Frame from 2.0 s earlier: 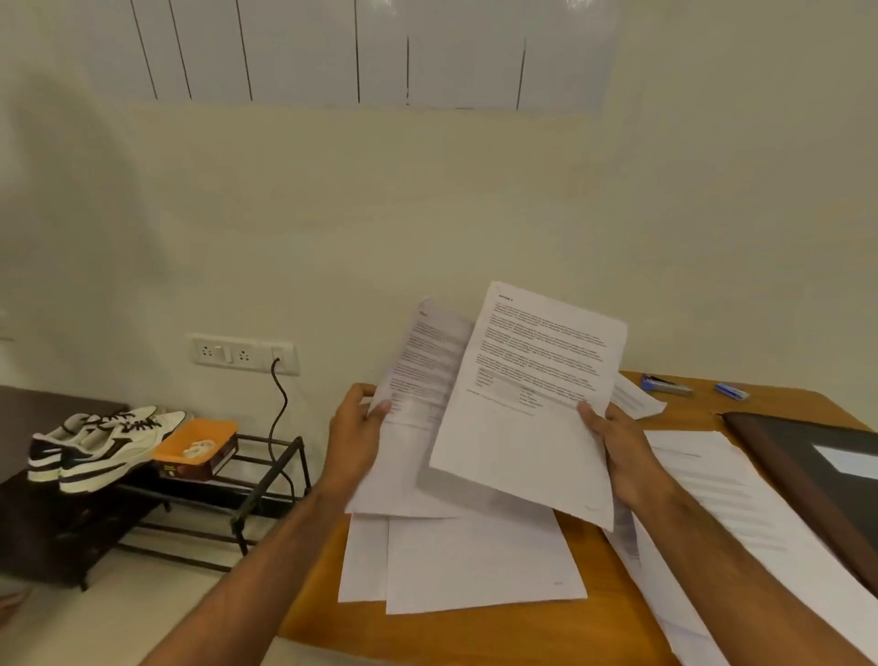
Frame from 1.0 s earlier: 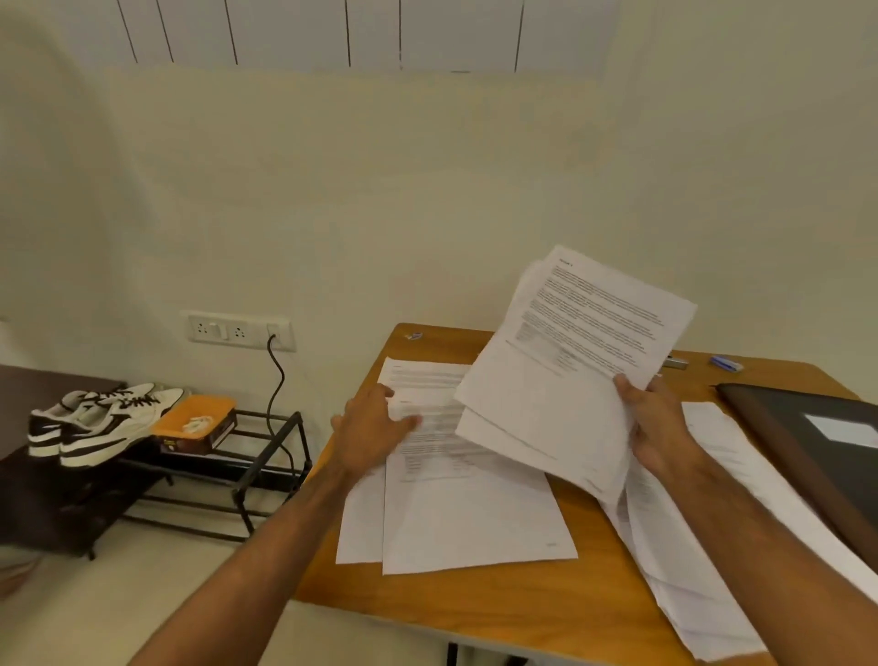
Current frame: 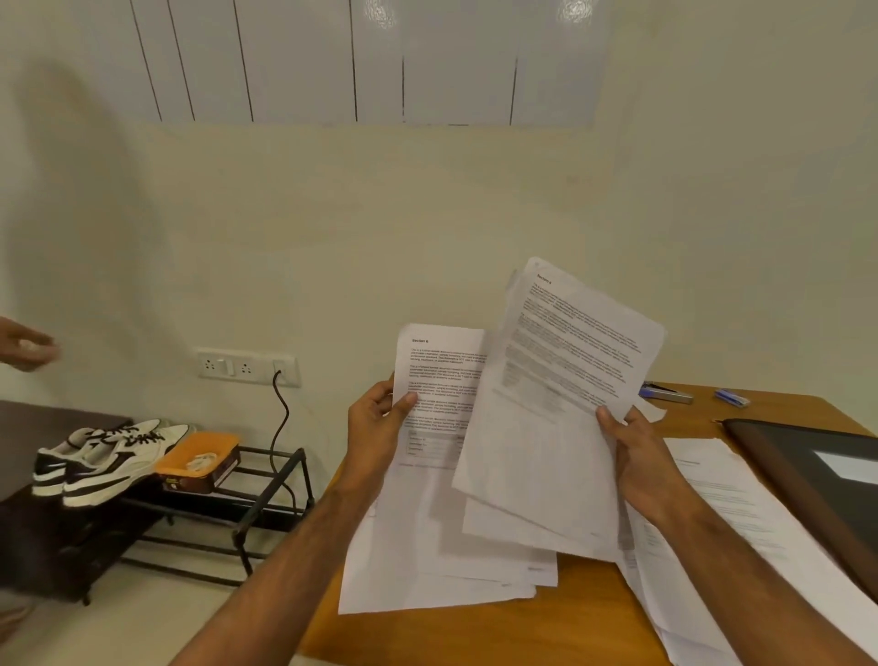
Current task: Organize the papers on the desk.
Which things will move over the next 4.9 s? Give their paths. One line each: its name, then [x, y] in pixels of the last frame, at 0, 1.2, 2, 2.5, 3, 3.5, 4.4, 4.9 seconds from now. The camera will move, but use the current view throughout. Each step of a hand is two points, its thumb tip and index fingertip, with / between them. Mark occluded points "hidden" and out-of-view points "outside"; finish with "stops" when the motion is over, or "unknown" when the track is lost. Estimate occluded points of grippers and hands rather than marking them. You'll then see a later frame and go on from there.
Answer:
bunch of printed sheets: [556, 405] [545, 438] [516, 488] [536, 487] [539, 477] [572, 464] [476, 515] [517, 454]
printed sheet: [391, 556] [407, 492] hidden hidden hidden hidden hidden hidden
printed sheet: hidden hidden [387, 447] [401, 459] [430, 374] [471, 383] hidden hidden
printed sheet with creased corner: [650, 411] [650, 411] [650, 411] [650, 411] [650, 411] [650, 411] [583, 398] [591, 397]
left hand: [414, 396]/[413, 384] [375, 422]/[374, 422] [436, 426]/[444, 417] [365, 457]/[348, 454] [365, 393]/[362, 384] [405, 398]/[400, 386] [502, 431]/[497, 423] [530, 392]/[514, 379]
right hand: [597, 409]/[590, 388] [595, 421]/[599, 395] [556, 448]/[547, 430] [569, 441]/[574, 420] [577, 421]/[591, 401] [577, 410]/[591, 388] [560, 432]/[581, 405] [582, 427]/[600, 414]

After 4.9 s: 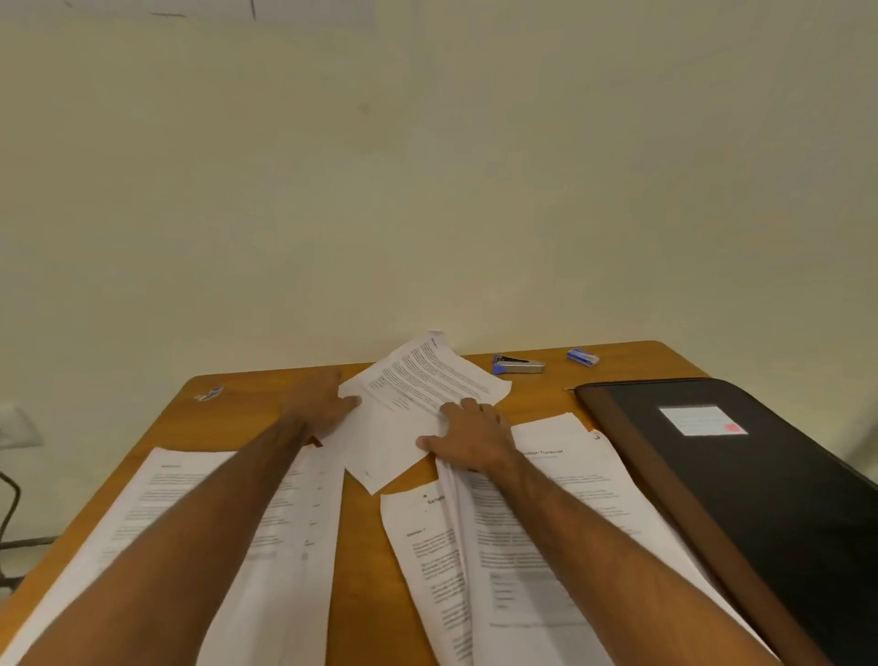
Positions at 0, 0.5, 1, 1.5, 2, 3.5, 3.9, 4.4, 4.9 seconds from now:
printed sheet with creased corner: [405, 408] [410, 405] [400, 321] [262, 438] [212, 627] [168, 617] stops
paper stack with title page: [576, 529] [576, 529] [576, 529] [576, 529] [593, 620] [576, 620] [564, 585] stops
left hand: [359, 396]/[342, 382] [350, 395]/[350, 383] [315, 325]/[308, 306] [178, 423]/[187, 357] [166, 543]/[161, 503] [551, 534]/[552, 514] [487, 518]/[468, 476] [473, 510]/[465, 466] [476, 510]/[477, 474]
right hand: [419, 434]/[444, 409] [425, 434]/[450, 408] [449, 325]/[482, 342] [327, 417]/[333, 383] [383, 521]/[390, 506] [566, 467]/[534, 510] [566, 512]/[556, 487] [570, 513]/[559, 490] [568, 512]/[559, 493]

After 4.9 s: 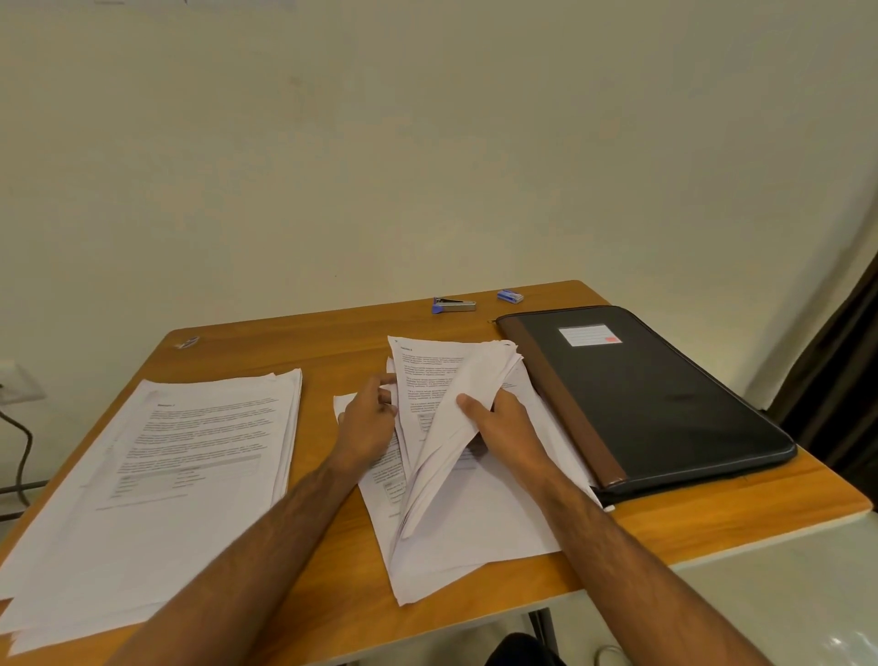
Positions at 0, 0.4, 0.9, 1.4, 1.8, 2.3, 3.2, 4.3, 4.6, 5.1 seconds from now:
paper stack with title page: [460, 439] [457, 436] [458, 434] [452, 435] [456, 435] [464, 424] [448, 397] [579, 362] [560, 373] [515, 363]
printed sheet: hidden hidden hidden hidden hidden hidden hidden [463, 441] [442, 429] [386, 358]
left hand: [400, 402]/[401, 378] [417, 379]/[411, 387] [406, 368]/[414, 363] [403, 372]/[409, 362] [424, 384]/[397, 353] [425, 344]/[442, 336] [345, 327]/[358, 338] [403, 390]/[376, 375] [396, 382]/[382, 367] [351, 290]/[349, 294]
right hand: [463, 396]/[462, 387] [463, 396]/[463, 390] [463, 396]/[461, 385] [466, 394]/[464, 381] [475, 385]/[474, 370] [421, 307]/[418, 344] [480, 366]/[479, 348] [622, 352]/[624, 336] [609, 358]/[608, 343] [575, 338]/[564, 322]

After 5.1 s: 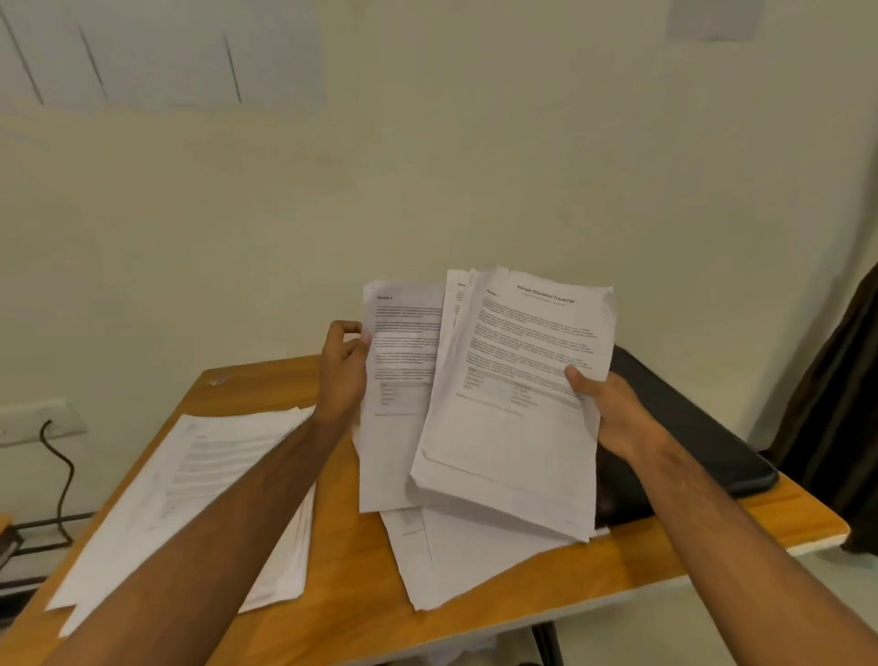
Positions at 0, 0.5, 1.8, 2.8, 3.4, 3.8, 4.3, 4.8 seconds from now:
printed sheet with creased corner: [199, 494] [199, 494] [199, 494] [192, 520] [203, 475] [314, 542] [275, 576] [275, 576]
paper stack with title page: [519, 398] [464, 368] [452, 349] [343, 409] [365, 345] [402, 369] [378, 419] [358, 388]
printed sheet: [401, 391] [345, 378] hidden hidden hidden hidden hidden hidden
printed sheet: hidden hidden hidden hidden outside outside [155, 526] [87, 479]
left hand: [372, 333]/[369, 336] [332, 310]/[332, 306] [413, 375]/[412, 359] [193, 483]/[160, 461] [211, 419]/[205, 406] [332, 441]/[320, 430] [180, 479]/[145, 464] [94, 449]/[99, 448]
right hand: [566, 373]/[558, 359] [506, 332]/[500, 324] [481, 364]/[483, 345] [366, 408]/[370, 387] [388, 362]/[386, 340] [428, 374]/[433, 345] [400, 418]/[406, 399] [384, 400]/[378, 377]

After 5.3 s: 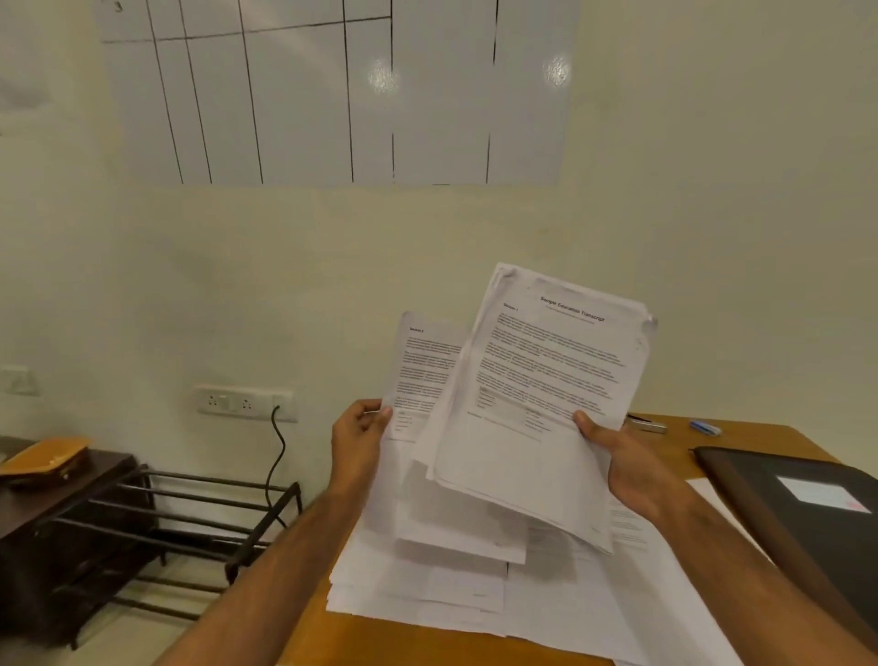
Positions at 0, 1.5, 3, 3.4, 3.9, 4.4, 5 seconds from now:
paper stack with title page: [542, 401] [556, 446] [528, 442] [601, 419] [593, 411] [578, 428] [638, 402]
printed sheet: [412, 577] [408, 501] [435, 429] hidden hidden hidden hidden
printed sheet: hidden hidden [405, 571] [405, 571] [434, 536] [393, 477] [589, 565]
left hand: [390, 410]/[390, 409] [371, 454]/[369, 459] [424, 403]/[432, 403] [531, 439]/[530, 412] [426, 483]/[409, 458] [364, 454]/[359, 453] [537, 505]/[525, 471]
right hand: [573, 417]/[566, 394] [593, 450]/[590, 437] [562, 434]/[560, 415] [623, 440]/[631, 410] [626, 423]/[624, 408] [599, 444]/[600, 425] [657, 430]/[655, 409]

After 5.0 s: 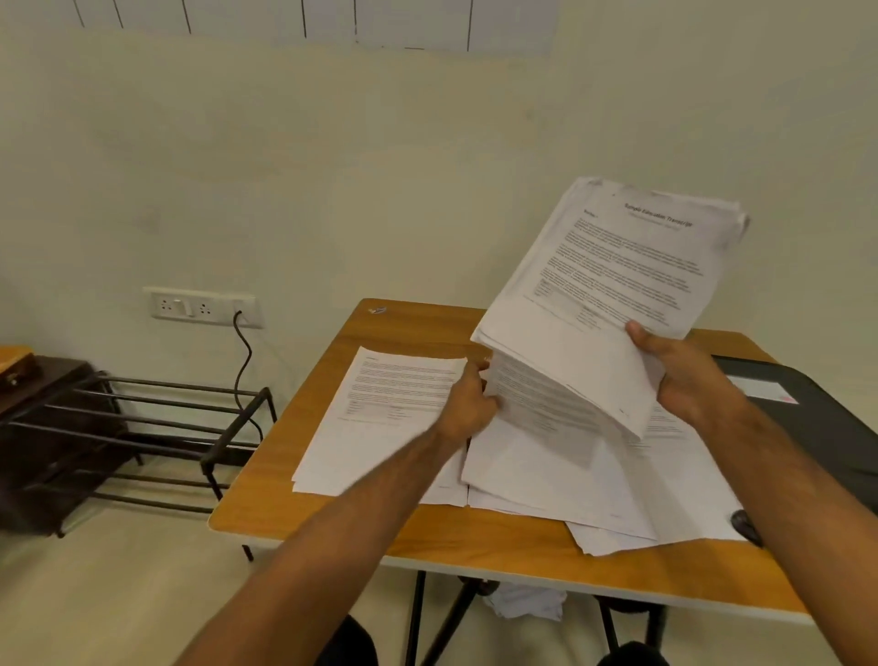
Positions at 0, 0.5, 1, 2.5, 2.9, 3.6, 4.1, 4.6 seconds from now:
paper stack with title page: [610, 299] [567, 337] [572, 322] [582, 333] [525, 344] [575, 310] [639, 288] [599, 337]
printed sheet: [549, 446] [546, 466] [546, 466] hidden hidden hidden hidden hidden
printed sheet: [384, 419] [396, 427] [379, 395] [538, 465] stops
printed sheet: hidden hidden [395, 482] [393, 426] [366, 404] [478, 236] hidden hidden
left hand: [503, 398]/[493, 368] [373, 398]/[326, 371] [343, 345]/[346, 358] [376, 386]/[338, 361] [335, 370]/[333, 365] [476, 264]/[489, 266] [551, 306]/[546, 262] [549, 309]/[549, 270]
right hand: [626, 326]/[626, 307] [580, 359]/[583, 337] [583, 344]/[585, 322] [616, 345]/[620, 329] [554, 357]/[555, 335] [614, 308]/[604, 295] [660, 320]/[675, 291] [656, 324]/[658, 302]

